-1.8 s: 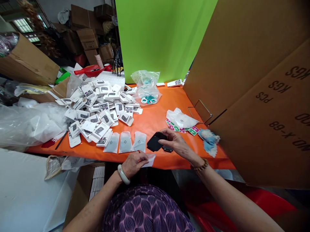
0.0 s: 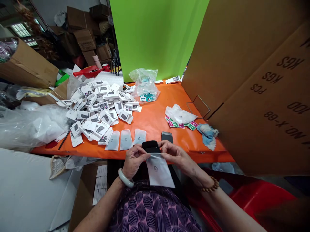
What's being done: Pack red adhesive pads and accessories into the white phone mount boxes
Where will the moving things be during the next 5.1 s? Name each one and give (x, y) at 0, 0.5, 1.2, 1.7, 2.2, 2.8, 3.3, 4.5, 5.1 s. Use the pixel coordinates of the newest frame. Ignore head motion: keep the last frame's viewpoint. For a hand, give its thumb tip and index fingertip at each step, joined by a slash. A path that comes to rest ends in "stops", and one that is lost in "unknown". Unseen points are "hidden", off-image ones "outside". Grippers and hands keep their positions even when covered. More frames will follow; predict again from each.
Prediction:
white translucent sleeve: (159, 171) (151, 156) (153, 140) (154, 137) stops
white translucent sleeve: hidden hidden hidden hidden hidden (160, 129) (156, 161) (152, 150) (167, 189)
left hand: (151, 154)/(146, 156) (149, 147)/(146, 152) (143, 145)/(142, 144) (143, 145)/(142, 145) (148, 148)/(143, 145) (156, 143)/(152, 136) (152, 150)/(153, 156) (150, 140)/(144, 145) (171, 167)/(165, 170)
right hand: (161, 155)/(164, 156) (157, 154)/(159, 149) (155, 134)/(154, 132) (178, 115)/(179, 117) (179, 112)/(182, 109) (167, 133)/(168, 136) (154, 147)/(153, 144) (162, 105)/(163, 103) (176, 168)/(177, 175)

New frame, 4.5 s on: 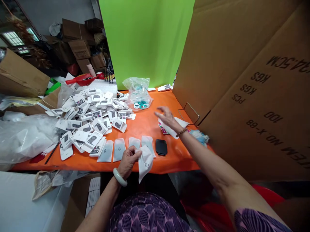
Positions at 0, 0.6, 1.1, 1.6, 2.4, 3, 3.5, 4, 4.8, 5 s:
white translucent sleeve: (145, 162) (158, 202) (163, 227) (152, 207) (140, 187) (138, 178) (147, 174) (149, 172) (152, 169) (151, 169)
black phone mount: hidden outside (264, 184) (216, 148) (150, 126) (147, 127) stops
bunch of empty white sleeves: (176, 126) (176, 126) (176, 126) (176, 126) (176, 126) (176, 126) (176, 126) (168, 122) (171, 124) (171, 124)
left hand: (142, 151)/(136, 156) (163, 180)/(158, 183) (175, 207)/(160, 200) (158, 186)/(147, 184) (142, 168)/(135, 170) (138, 159)/(132, 163) (148, 170)/(145, 173) (149, 172)/(150, 175) (147, 169)/(149, 173) (146, 169)/(148, 172)
right hand: (153, 113)/(154, 111) (169, 181)/(170, 187) (277, 190)/(273, 186) (214, 151)/(222, 154) (149, 122)/(148, 120) (141, 163)/(141, 160) (152, 168)/(150, 165) (171, 125)/(170, 124) (162, 150)/(165, 143) (162, 147)/(166, 141)

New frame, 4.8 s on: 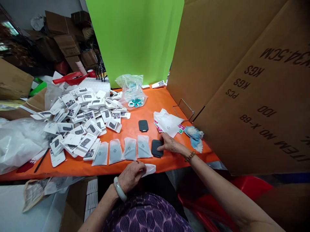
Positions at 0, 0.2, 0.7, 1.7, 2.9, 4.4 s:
black phone mount: (157, 148) (158, 148) (150, 162) hidden hidden hidden
white translucent sleeve: (150, 169) (149, 170) (149, 175) (150, 166) (157, 145) (157, 145)
phone mount in white sleeve: (101, 154) (101, 154) (101, 154) (101, 154) (111, 150) (111, 152)
phone mount in white sleeve: (115, 151) (115, 151) (115, 151) (115, 151) (122, 149) (122, 151)
left hand: (144, 171)/(146, 175) (143, 171)/(145, 173) (147, 173)/(146, 176) (136, 160)/(133, 158) (125, 156)/(120, 147) (93, 145)/(89, 139)
right hand: (159, 149)/(161, 142) (159, 146)/(163, 140) (152, 162)/(152, 156) (152, 162)/(151, 155) (131, 155)/(130, 146) (98, 137)/(94, 136)

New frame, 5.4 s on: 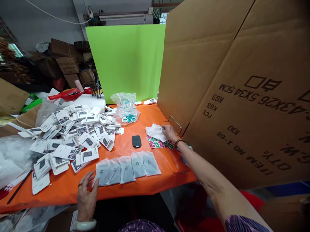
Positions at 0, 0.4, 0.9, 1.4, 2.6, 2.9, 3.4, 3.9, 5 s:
bunch of empty white sleeves: (157, 132) (156, 123) stops
pink and green wipe packet: hidden hidden hidden (171, 140) (150, 165) stops
pink and green wipe packet: hidden hidden hidden hidden (136, 182) (137, 182) (138, 166) stops
pink and green wipe packet: hidden hidden hidden hidden (128, 176) (130, 176) (123, 180) (124, 167) (125, 169)
left hand: (98, 178)/(93, 172) (98, 178)/(93, 173) (112, 174)/(109, 167) (126, 175)/(125, 169) (136, 176)/(137, 180) (139, 178)/(139, 178) (125, 175)/(127, 179) (126, 169)/(124, 161) (137, 169)/(136, 165)
right hand: (163, 130)/(160, 130) (158, 121)/(157, 119) (169, 144)/(170, 140) (170, 140)/(173, 141) (145, 163)/(144, 160) (140, 173)/(140, 168) (138, 166)/(138, 159) (141, 163)/(141, 158) (160, 140)/(163, 141)

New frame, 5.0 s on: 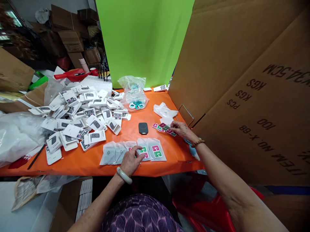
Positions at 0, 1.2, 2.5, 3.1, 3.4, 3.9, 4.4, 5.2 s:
pink and green wipe packet: hidden (134, 134) (104, 161) (107, 155) (108, 156) (106, 157) (109, 155) (109, 155)
pink and green wipe packet: hidden (115, 139) (89, 160) (86, 165) (90, 167) (95, 166) (121, 166) (167, 127)
left hand: (145, 154)/(144, 150) (114, 134)/(115, 137) (89, 157)/(94, 158) (87, 164)/(89, 166) (90, 165)/(92, 166) (93, 165)/(97, 166) (123, 164)/(125, 165) unknown
right hand: (169, 129)/(172, 129) (131, 134)/(135, 135) (106, 163)/(109, 159) (111, 157)/(107, 148) (112, 157)/(108, 149) (108, 157)/(108, 154) (117, 159)/(122, 161) (166, 123)/(167, 119)

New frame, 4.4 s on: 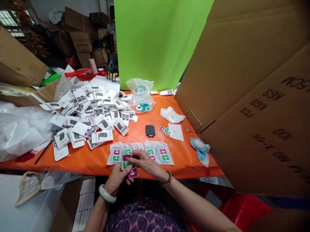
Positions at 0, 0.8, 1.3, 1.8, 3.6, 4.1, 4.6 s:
pink and green wipe packet: (130, 167) (174, 131) stops
right hand: (127, 160)/(132, 162) (174, 126)/(175, 123) (167, 138)/(167, 138) (189, 172)/(186, 171) outside unknown

